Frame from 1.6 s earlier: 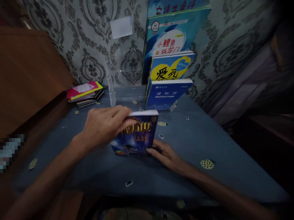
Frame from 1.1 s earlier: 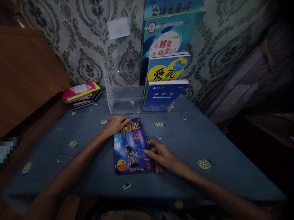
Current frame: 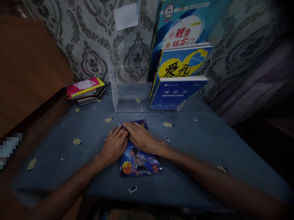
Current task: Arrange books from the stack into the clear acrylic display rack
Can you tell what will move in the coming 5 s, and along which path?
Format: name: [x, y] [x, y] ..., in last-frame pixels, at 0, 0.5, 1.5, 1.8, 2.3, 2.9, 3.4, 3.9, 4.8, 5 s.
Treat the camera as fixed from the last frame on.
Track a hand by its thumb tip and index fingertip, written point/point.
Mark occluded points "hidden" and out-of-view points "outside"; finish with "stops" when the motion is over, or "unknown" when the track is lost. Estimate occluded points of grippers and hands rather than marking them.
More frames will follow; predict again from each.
dark blue paperback with gold title: [138, 149] [138, 149] [126, 146] [122, 146] [122, 145] [123, 146] [122, 146] [126, 136] stops
left hand: [126, 138]/[130, 133] [128, 138]/[130, 133] [144, 131]/[137, 130] [144, 140]/[139, 128] [142, 136]/[139, 129] [142, 134]/[139, 130] [142, 134]/[139, 129] [135, 127]/[134, 119] [134, 159]/[138, 150] [134, 159]/[139, 151]
right hand: [129, 135]/[121, 125] [142, 129]/[137, 121] [149, 125]/[141, 121] [152, 126]/[143, 122] [153, 126]/[145, 122] [155, 124]/[147, 120] [148, 131]/[141, 127] [143, 123]/[136, 117] [141, 140]/[133, 137] [139, 143]/[133, 137]

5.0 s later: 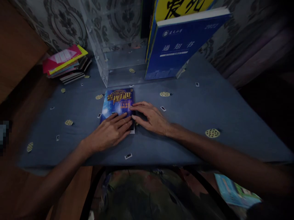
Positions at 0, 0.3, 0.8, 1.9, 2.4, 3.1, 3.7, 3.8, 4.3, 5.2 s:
dark blue paperback with gold title: [118, 111] [118, 109] [119, 113] [117, 114] [124, 113] [125, 113] [125, 113] stops
left hand: [129, 131]/[134, 124] [127, 132]/[133, 123] [130, 102]/[136, 97] unknown
right hand: [132, 116]/[126, 111] [127, 130]/[123, 108] [128, 133]/[128, 97] [130, 136]/[128, 104] [123, 107]/[125, 94] [110, 99]/[106, 92] [130, 98]/[128, 88] [130, 98]/[129, 89] [130, 98]/[128, 89] [134, 88]/[131, 82]

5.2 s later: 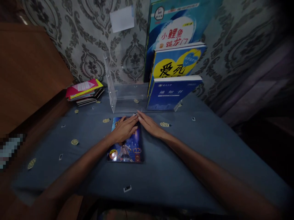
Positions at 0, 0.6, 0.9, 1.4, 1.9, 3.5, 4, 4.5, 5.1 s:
dark blue paperback with gold title: [126, 139] [127, 137] [126, 137] [125, 138] [125, 137] [136, 136] [146, 127] [156, 131] [159, 136]
left hand: [137, 127]/[141, 119] [138, 156]/[147, 145] [134, 160]/[145, 150] [119, 117]/[123, 112] [122, 121]/[126, 115] [120, 116]/[124, 117] [136, 109]/[137, 110] [143, 127]/[142, 117] [143, 142]/[140, 135]
right hand: [137, 117]/[135, 111] [136, 119]/[133, 113] [135, 120]/[133, 115] [113, 139]/[115, 126] [119, 165]/[113, 149] unknown

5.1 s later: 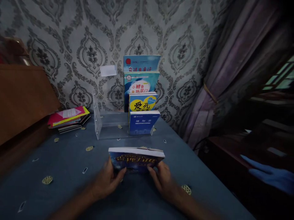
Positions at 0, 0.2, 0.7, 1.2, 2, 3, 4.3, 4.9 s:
dark blue paperback with gold title: [136, 159] [136, 165] [133, 151] [145, 115] [143, 119] [141, 121] stops
left hand: [123, 167]/[121, 161] [121, 172]/[117, 172] [125, 156]/[122, 147] [134, 119]/[132, 117] [134, 123]/[132, 123] [132, 123]/[131, 115] [131, 123]/[131, 114] [129, 125]/[128, 116]
right hand: [150, 166]/[148, 167] [151, 170]/[148, 170] [147, 159]/[146, 153] [154, 119]/[156, 118] [152, 123]/[152, 120] [153, 126]/[151, 119] [153, 124]/[151, 117] [154, 128]/[154, 120]

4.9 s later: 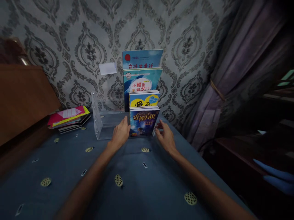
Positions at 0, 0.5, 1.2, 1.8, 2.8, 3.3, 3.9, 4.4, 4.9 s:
pink book with white text panel: [67, 114] [67, 114] [67, 114] [67, 114] hidden hidden [70, 131] [78, 151] [98, 161]
left hand: [128, 126]/[127, 117] [114, 151]/[118, 149] [111, 153]/[116, 153] [109, 151]/[113, 149] unknown
right hand: [156, 129]/[156, 120] [122, 156]/[125, 162] [111, 164]/[114, 170] [110, 160]/[117, 168] unknown

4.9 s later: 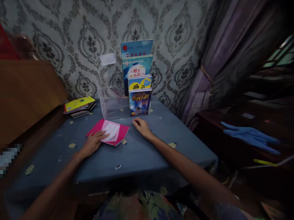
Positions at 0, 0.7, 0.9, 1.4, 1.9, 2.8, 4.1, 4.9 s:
pink book with white text panel: [108, 131] [130, 135] stops
left hand: [101, 141]/[109, 134] [119, 133]/[126, 131] [119, 135]/[126, 130] [119, 136]/[125, 130] [115, 134]/[124, 129] [130, 124]/[131, 120] stops
right hand: [133, 122]/[132, 124] [136, 125]/[134, 125] [134, 123]/[131, 123] [133, 123]/[130, 119] [132, 123]/[129, 120] [135, 117]/[131, 114] [138, 119]/[134, 116] [139, 120]/[134, 118]

